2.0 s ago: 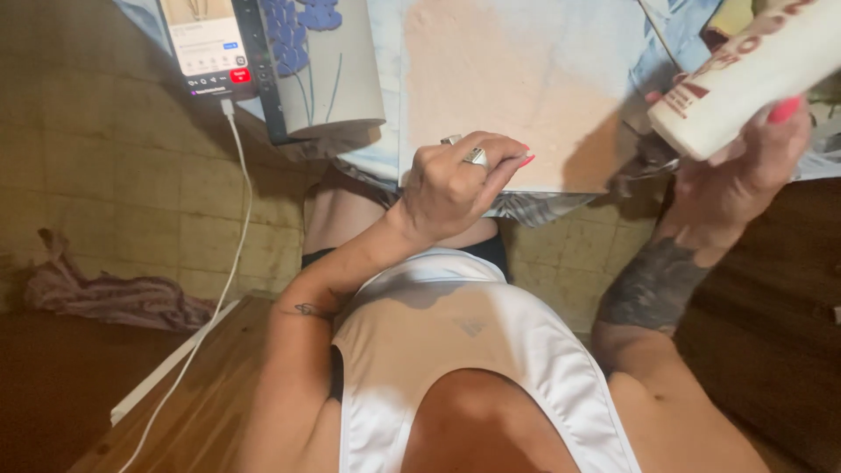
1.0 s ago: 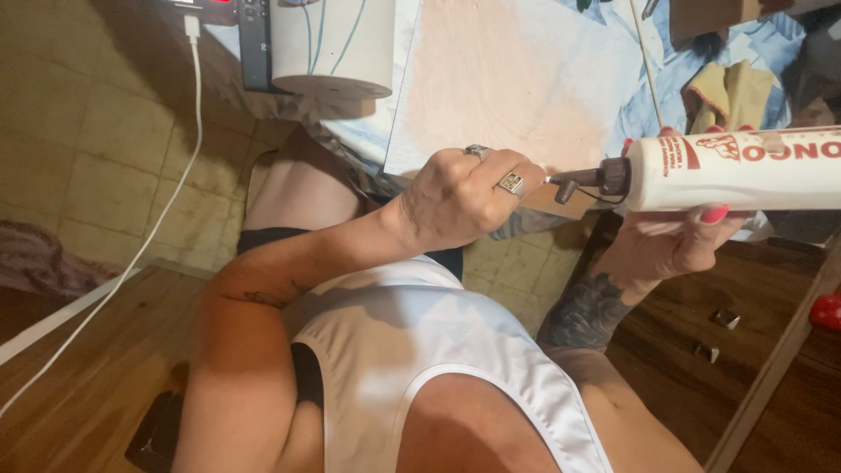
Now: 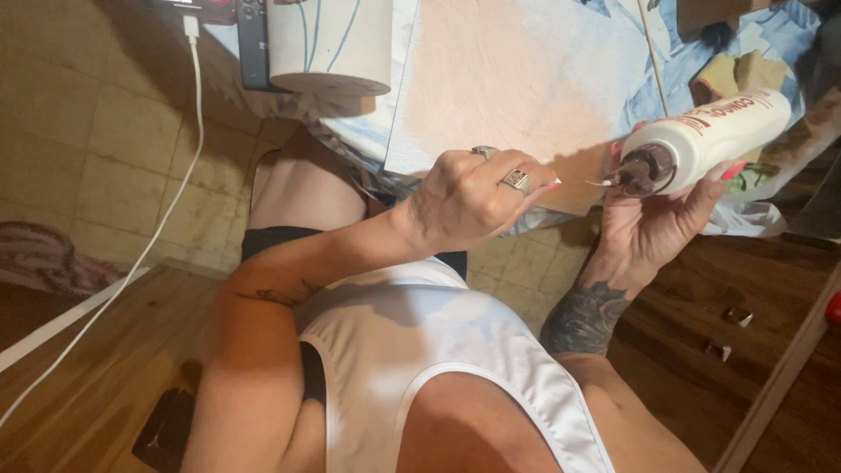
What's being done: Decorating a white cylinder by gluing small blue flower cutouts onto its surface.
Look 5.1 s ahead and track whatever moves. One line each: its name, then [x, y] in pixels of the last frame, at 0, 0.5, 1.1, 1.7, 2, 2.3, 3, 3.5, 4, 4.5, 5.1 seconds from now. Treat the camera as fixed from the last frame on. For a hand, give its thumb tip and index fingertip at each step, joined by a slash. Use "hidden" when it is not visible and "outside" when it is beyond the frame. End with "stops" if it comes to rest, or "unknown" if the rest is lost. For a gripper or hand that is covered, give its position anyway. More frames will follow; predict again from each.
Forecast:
white glue bottle with brown nozzle: [710, 141] [735, 138] [683, 162] [701, 119] [691, 116] stops
small blue petal cutout: hidden hidden hidden hidden hidden [521, 148] [463, 33] [460, 28] [474, 37] outside outside
left hand: [553, 179]/[537, 181] [551, 200]/[535, 199] [553, 212]/[552, 215] [551, 205]/[541, 213] [536, 192]/[536, 195] [503, 155]/[494, 162] [452, 61]/[448, 59] [443, 47]/[453, 66] [444, 75]/[464, 69] [431, 95]/[458, 72] [337, 77]/[359, 53]
right hand: [718, 181]/[701, 121] [788, 182]/[686, 130] [705, 226]/[708, 175] [696, 156]/[752, 92] [662, 168]/[675, 150] [551, 152]/[553, 133] [482, 24]/outside [473, 20]/outside [477, 23]/outside outside outside

